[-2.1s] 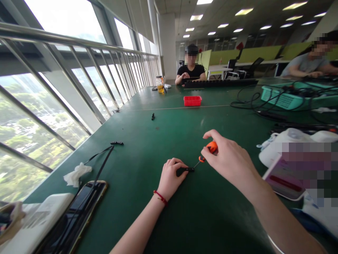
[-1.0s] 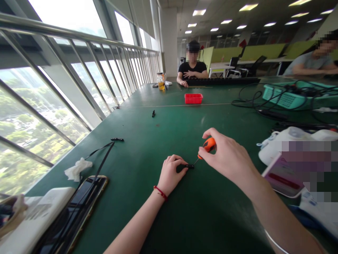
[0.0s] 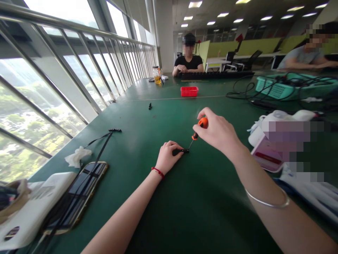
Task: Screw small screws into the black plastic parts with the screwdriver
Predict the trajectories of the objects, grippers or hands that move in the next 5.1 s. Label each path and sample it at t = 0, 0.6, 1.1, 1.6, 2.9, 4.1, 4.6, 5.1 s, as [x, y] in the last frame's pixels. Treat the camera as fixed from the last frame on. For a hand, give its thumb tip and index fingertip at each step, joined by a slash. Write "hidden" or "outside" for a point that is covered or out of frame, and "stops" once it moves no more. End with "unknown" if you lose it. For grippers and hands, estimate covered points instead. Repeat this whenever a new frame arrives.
orange and black screwdriver: [197, 133] [196, 135] [192, 135] [191, 136] [188, 138] [190, 135] [189, 132] [190, 135]
right hand: [197, 126]/[199, 122] [194, 126]/[194, 125] [189, 126]/[193, 131] [190, 126]/[193, 131] [182, 137]/[186, 139] [183, 133]/[185, 129] [187, 129]/[187, 126] [184, 128]/[189, 134]

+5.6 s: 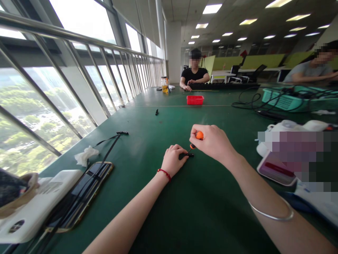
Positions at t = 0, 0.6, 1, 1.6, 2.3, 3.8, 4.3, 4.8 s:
right hand: [193, 137]/[195, 141] [192, 137]/[195, 142] [194, 134]/[197, 139] [196, 132]/[198, 137] [194, 134]/[197, 138] [198, 129]/[200, 135] stops

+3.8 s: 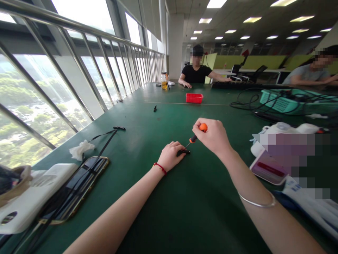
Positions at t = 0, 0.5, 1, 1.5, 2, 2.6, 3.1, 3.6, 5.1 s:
orange and black screwdriver: [195, 138] [195, 138] [194, 139] [207, 123] [190, 143] stops
right hand: [195, 128]/[197, 134] [195, 128]/[196, 134] [194, 129]/[196, 135] [212, 116]/[207, 121] [190, 150]/[188, 146] [190, 151]/[189, 150] stops

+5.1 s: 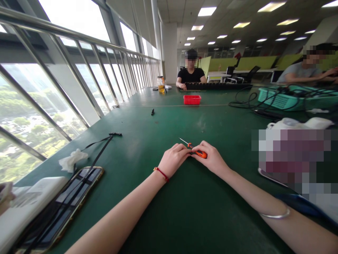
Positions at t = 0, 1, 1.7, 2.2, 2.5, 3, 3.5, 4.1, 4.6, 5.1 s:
orange and black screwdriver: [193, 148] [201, 142] [198, 145] [198, 144] [198, 144] [198, 144] [204, 134] [195, 127] [194, 129] [194, 131]
small black plastic part: [189, 154] [187, 157] [126, 148] [125, 149] [125, 150] [123, 152] [173, 152] [184, 149] stops
left hand: [190, 155]/[191, 153] [189, 161]/[191, 160] [129, 149]/[129, 149] [125, 149]/[124, 148] [126, 149]/[125, 149] [126, 150]/[125, 151] [174, 154]/[177, 152] [185, 151]/[184, 150] stops
right hand: [193, 155]/[192, 153] [202, 147]/[199, 145] [200, 148]/[195, 148] [199, 149]/[195, 149] [199, 149]/[195, 149] [198, 151]/[195, 146] [205, 124]/[205, 132] [193, 113]/[197, 120] [191, 118]/[195, 124] [192, 119]/[195, 124]

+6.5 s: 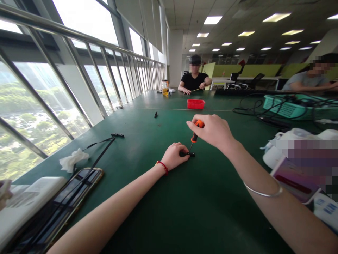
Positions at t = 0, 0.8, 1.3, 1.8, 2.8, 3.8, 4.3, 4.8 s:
right hand: [191, 124]/[196, 130] [186, 129]/[192, 131] [186, 129]/[193, 131] [191, 126]/[194, 129] [190, 123]/[195, 130] [188, 129]/[191, 127] [191, 130]/[191, 124] [189, 126]/[194, 129]

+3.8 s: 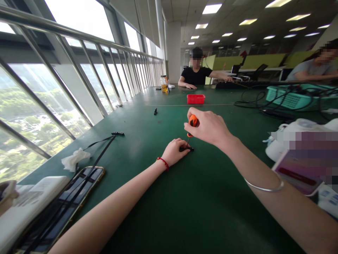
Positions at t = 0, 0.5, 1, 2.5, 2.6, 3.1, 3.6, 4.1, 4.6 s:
orange and black screwdriver: [192, 128] [193, 129] [194, 131] [192, 128] [192, 128] [194, 131] [216, 148] [219, 160] [217, 161]
right hand: [187, 124]/[190, 122] [190, 125]/[190, 119] [188, 121]/[193, 124] [189, 127]/[189, 118] [186, 126]/[190, 120] [187, 125]/[192, 123] [214, 150]/[213, 150] [221, 165]/[219, 162] [218, 167]/[216, 163]

